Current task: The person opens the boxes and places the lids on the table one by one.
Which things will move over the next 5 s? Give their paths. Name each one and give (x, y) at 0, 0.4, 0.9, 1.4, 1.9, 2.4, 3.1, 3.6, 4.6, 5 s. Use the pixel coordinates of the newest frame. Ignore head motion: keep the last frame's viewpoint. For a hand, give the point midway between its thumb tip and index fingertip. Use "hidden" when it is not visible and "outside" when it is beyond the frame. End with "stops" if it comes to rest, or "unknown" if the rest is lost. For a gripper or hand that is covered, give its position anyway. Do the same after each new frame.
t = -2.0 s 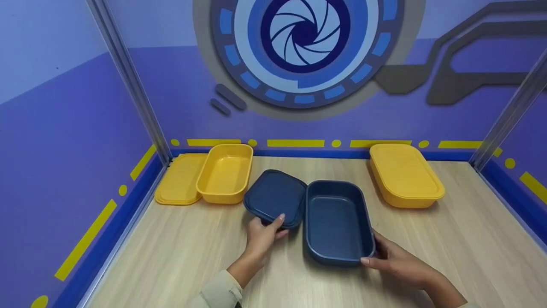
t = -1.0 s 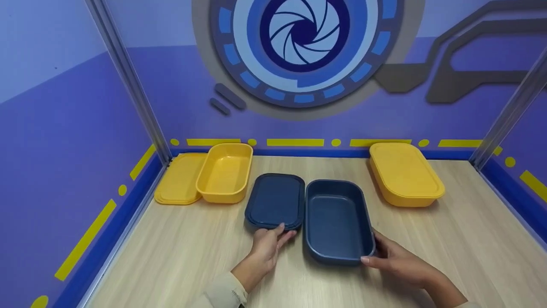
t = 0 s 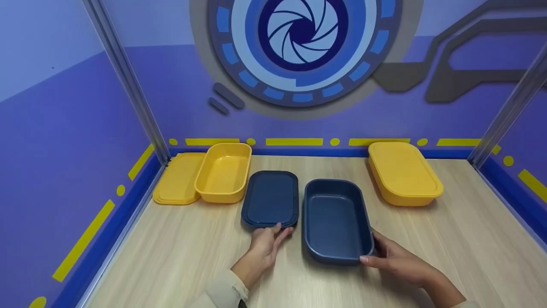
dark blue lid: (271, 198) (271, 199) (271, 198) (270, 198) (271, 197) (271, 194) (271, 186) (271, 182) stops
left hand: (281, 226) (281, 227) (282, 227) (281, 227) (281, 226) (280, 222) (274, 216) (276, 211) stops

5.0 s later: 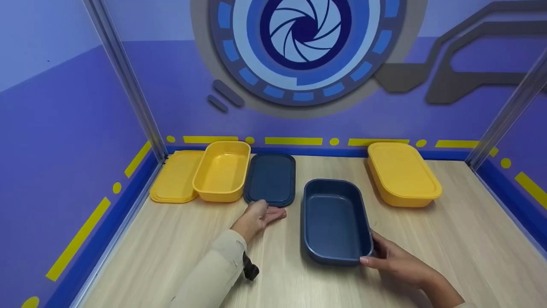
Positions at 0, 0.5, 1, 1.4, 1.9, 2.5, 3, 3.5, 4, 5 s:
dark blue box: (336, 222) (336, 222) (336, 222) (336, 222) (336, 221) (333, 219) (332, 217) (331, 215) (329, 212) (327, 204)
left hand: (275, 211) (276, 212) (288, 211) (310, 227) (317, 240) (315, 238) (315, 235) (314, 233) (312, 230) (309, 220)
right hand: (364, 242) (364, 242) (364, 242) (364, 241) (362, 242) (358, 238) (358, 237) (357, 235) (355, 231) (351, 223)

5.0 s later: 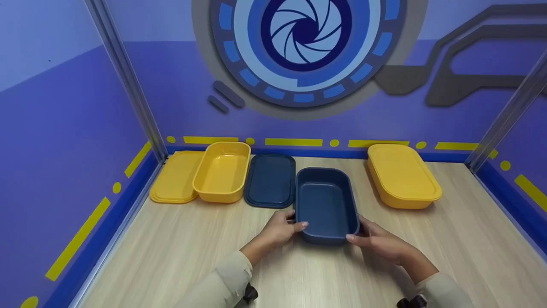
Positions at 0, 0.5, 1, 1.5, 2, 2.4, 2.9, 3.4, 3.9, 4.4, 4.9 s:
dark blue box: (327, 205) (325, 199) (324, 193) (323, 188) (322, 184) (322, 182) (321, 178) stops
left hand: (309, 221) (307, 214) (305, 208) (304, 200) (303, 196) (301, 194) (303, 191) (301, 187) (303, 189) (299, 190) (310, 216)
right hand: (351, 224) (348, 218) (345, 213) (346, 206) (345, 202) (345, 200) (346, 198) (347, 196) (345, 196) (349, 199) (361, 216)

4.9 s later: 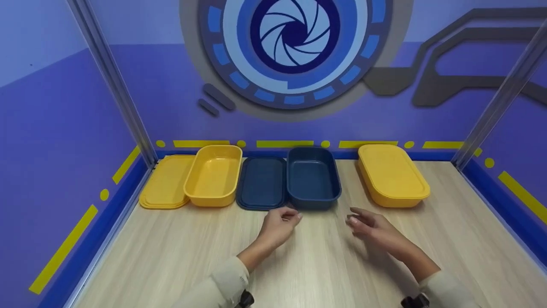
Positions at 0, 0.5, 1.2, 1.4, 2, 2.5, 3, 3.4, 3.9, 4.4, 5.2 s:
yellow lid: (393, 171) (393, 171) (393, 171) (393, 171) (393, 171) (390, 175) (389, 177) (388, 177) (387, 181) (383, 190) (381, 210)
yellow box: (397, 203) (397, 203) (397, 203) (397, 203) (397, 203) (394, 208) (392, 210) (392, 210) (391, 215) (388, 227) (384, 250)
left hand: (303, 217) (313, 224) (336, 215) (348, 210) (368, 205) (374, 198) (375, 198) (375, 198) (375, 206) (371, 219) (367, 238)
right hand: (353, 216) (371, 214) (428, 184) (431, 183) (427, 190) (421, 193) (416, 194) (418, 193) (415, 196) (410, 207) (410, 228)

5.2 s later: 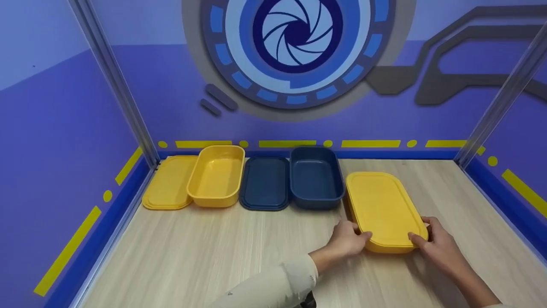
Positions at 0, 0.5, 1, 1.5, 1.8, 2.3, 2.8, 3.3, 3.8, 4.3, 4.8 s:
yellow lid: (385, 209) (386, 217) stops
yellow box: (390, 250) (391, 260) (391, 265) stops
left hand: (372, 238) (373, 248) (374, 254) (374, 254) (374, 253) (374, 251) (373, 247) stops
right hand: (414, 227) (416, 237) (415, 242) (416, 241) (415, 240) (415, 236) (413, 236) (411, 236) (406, 242) (406, 246) (404, 247)

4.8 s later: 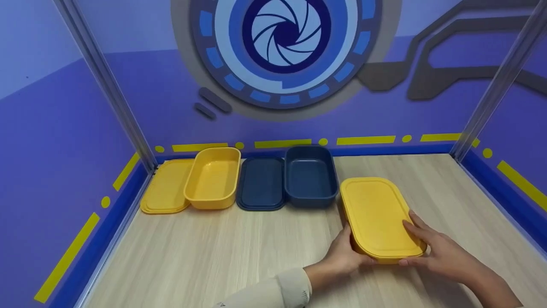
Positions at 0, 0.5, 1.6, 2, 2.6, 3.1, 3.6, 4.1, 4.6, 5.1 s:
yellow box: (385, 260) (385, 260) (384, 260) (384, 260) (384, 259) (382, 258) (381, 257) (380, 255) (373, 244) (371, 235)

